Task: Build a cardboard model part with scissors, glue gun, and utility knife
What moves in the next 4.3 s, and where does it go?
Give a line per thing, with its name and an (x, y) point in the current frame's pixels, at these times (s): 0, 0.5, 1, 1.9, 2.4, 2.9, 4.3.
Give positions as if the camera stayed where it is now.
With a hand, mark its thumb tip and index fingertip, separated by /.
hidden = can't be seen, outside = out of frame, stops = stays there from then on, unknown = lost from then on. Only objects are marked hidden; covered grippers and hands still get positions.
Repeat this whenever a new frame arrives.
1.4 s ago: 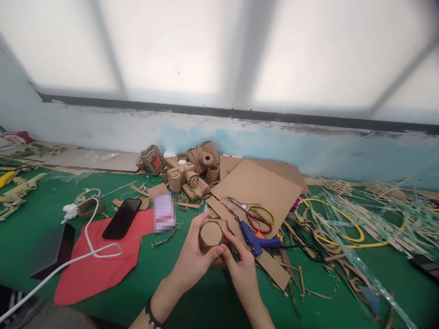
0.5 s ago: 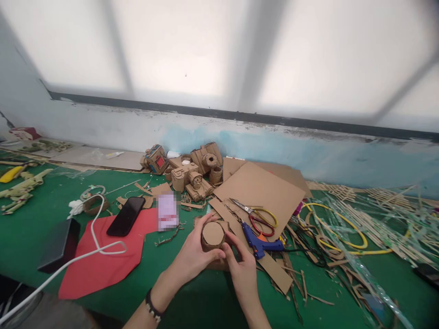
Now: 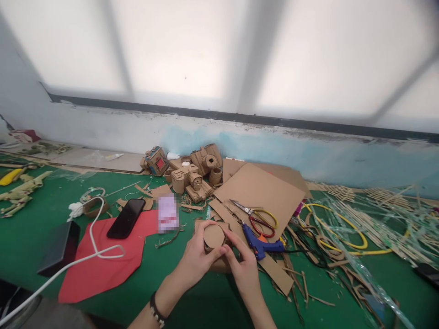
left hand: (224, 245)/(215, 225) (224, 245)/(217, 225) (207, 233)/(209, 213) (212, 220)/(213, 219) (216, 227)/(221, 220) (221, 235)/(220, 221) (221, 230)/(221, 219)
right hand: (223, 244)/(220, 230) (225, 240)/(220, 232) (226, 245)/(224, 227) (215, 248)/(215, 230) (207, 249)/(215, 225) stops

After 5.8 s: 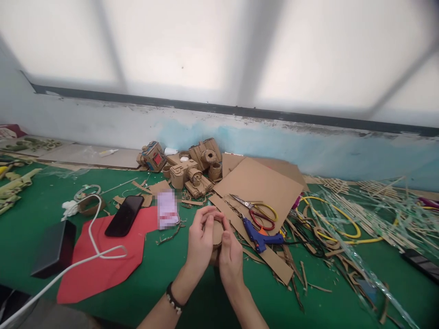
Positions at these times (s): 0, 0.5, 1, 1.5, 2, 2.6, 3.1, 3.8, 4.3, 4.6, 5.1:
left hand: (213, 212)/(216, 211) (201, 220)/(208, 209) (222, 241)/(213, 218) (212, 232)/(214, 219) (218, 233)/(215, 217) (218, 234)/(216, 218) (215, 230)/(214, 219) (210, 231)/(215, 218) (218, 230)/(216, 219) (218, 230)/(217, 220) (222, 234)/(217, 221)
right hand: (223, 231)/(219, 214) (229, 234)/(226, 212) (222, 244)/(219, 223) (219, 247)/(220, 223) (214, 244)/(219, 220) (213, 245)/(218, 221) (214, 246)/(219, 222) stops

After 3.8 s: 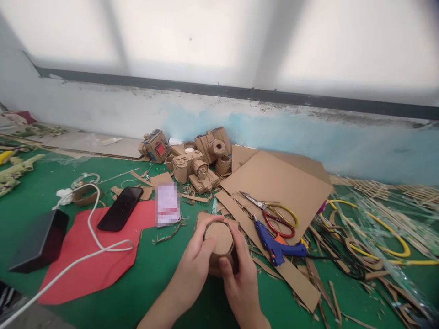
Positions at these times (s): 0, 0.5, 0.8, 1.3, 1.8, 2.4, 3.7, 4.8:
left hand: (215, 235)/(222, 219) (225, 236)/(223, 220) (225, 236)/(224, 222) (231, 242)/(224, 223) (226, 236)/(223, 221) (224, 236)/(221, 221) (214, 232)/(220, 219) (211, 259)/(197, 222)
right hand: (221, 255)/(227, 224) (221, 255)/(227, 225) (220, 254)/(227, 225) (220, 257)/(227, 227) (236, 247)/(230, 224) (227, 232)/(224, 225) (227, 231)/(223, 219) (232, 248)/(228, 231)

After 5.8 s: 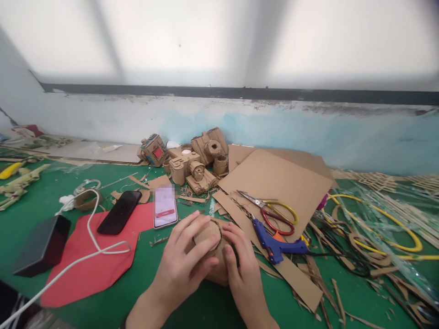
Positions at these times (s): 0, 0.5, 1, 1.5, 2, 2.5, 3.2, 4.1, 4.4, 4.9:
cardboard camera model with round lens: (211, 249) (210, 253) (208, 243) (212, 219) (218, 217) (235, 224) (222, 206) (222, 204) (224, 204) (219, 201)
left hand: (210, 254)/(216, 238) (211, 253)/(209, 229) (210, 233)/(196, 204) (202, 201)/(195, 182) (196, 193)/(200, 191) (179, 198)/(202, 189) (202, 216)/(202, 193) (209, 204)/(201, 183) (211, 209)/(201, 182) (205, 201)/(195, 178)
right hand: (226, 246)/(219, 234) (225, 243)/(218, 234) (235, 247)/(234, 225) (231, 257)/(248, 223) (237, 247)/(258, 224) (231, 238)/(254, 214) (222, 224)/(245, 194) (236, 206)/(238, 190) (239, 207)/(242, 191) (234, 206)/(240, 190)

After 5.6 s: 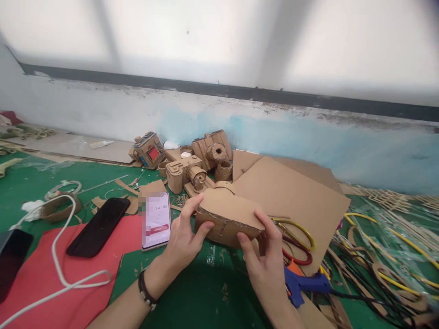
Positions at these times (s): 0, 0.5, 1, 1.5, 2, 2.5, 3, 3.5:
cardboard camera model with round lens: (230, 216) (228, 214) (229, 217) (227, 218) (227, 216) (227, 217) (213, 213) (223, 224)
left hand: (210, 221)/(201, 194) (216, 228)/(200, 195) (219, 228)/(200, 197) (217, 227)/(200, 198) (219, 233)/(192, 189) (223, 233)/(207, 200) (211, 226)/(194, 198) (216, 249)/(202, 208)
right hand: (241, 233)/(255, 211) (238, 235)/(251, 215) (238, 235)/(247, 218) (237, 235)/(248, 218) (240, 236)/(252, 217) (240, 238)/(252, 219) (255, 216)/(253, 191) (245, 159)/(246, 153)

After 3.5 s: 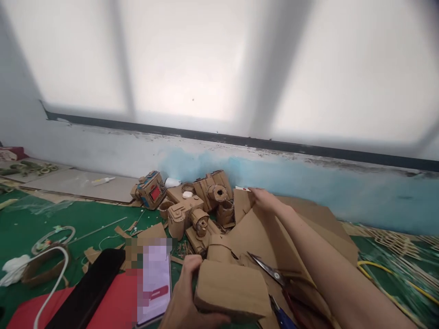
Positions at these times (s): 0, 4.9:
scissors with red and yellow handles: (285, 283) (306, 282)
long creased cardboard sheet with torn edge: (312, 218) (185, 304)
left hand: (223, 321)/(205, 261) outside/(115, 292)
right hand: (246, 198)/(245, 192) (322, 297)/(307, 281)

